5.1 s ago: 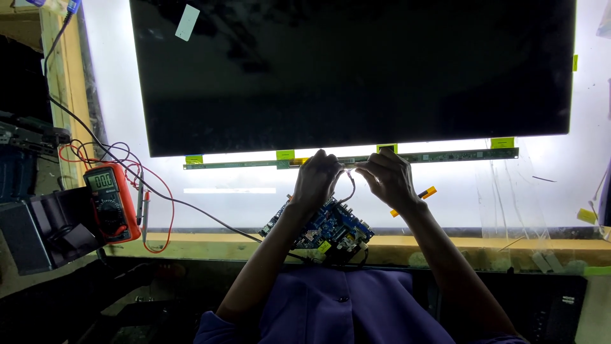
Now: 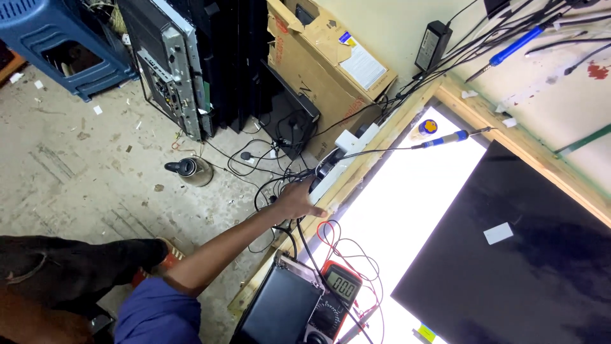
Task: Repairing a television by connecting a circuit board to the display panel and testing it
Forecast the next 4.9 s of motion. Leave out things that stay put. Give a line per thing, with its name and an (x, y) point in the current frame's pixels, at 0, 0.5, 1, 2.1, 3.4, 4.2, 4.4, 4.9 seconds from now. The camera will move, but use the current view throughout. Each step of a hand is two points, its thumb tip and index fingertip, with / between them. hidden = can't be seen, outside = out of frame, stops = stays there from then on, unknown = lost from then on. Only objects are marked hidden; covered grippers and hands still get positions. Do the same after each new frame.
black power cord: (320, 272) (337, 303) outside stops
left hand: (323, 217)/(313, 182) (314, 213)/(320, 198) outside outside outside stops

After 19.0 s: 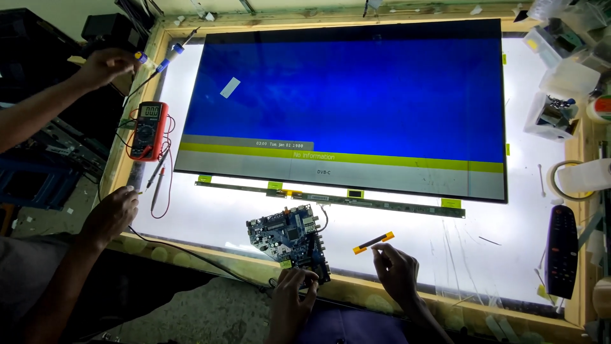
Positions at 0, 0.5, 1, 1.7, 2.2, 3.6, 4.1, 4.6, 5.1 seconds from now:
left hand: (315, 284)/(317, 282) (333, 308)/(334, 305) (341, 330)/(335, 334) (412, 288)/(406, 295) (414, 272)/(405, 285) (599, 223)/(586, 221) (575, 194)/outside (406, 108)/(440, 94) (406, 271)/(401, 285)
right hand: (376, 250)/(374, 252) (377, 255)/(375, 257) (376, 257)/(374, 259) (426, 241)/(416, 245) (480, 200)/(492, 182) (482, 200)/(493, 178) (448, 204)/(460, 173) (416, 202)/(424, 174) (422, 198)/(433, 171)

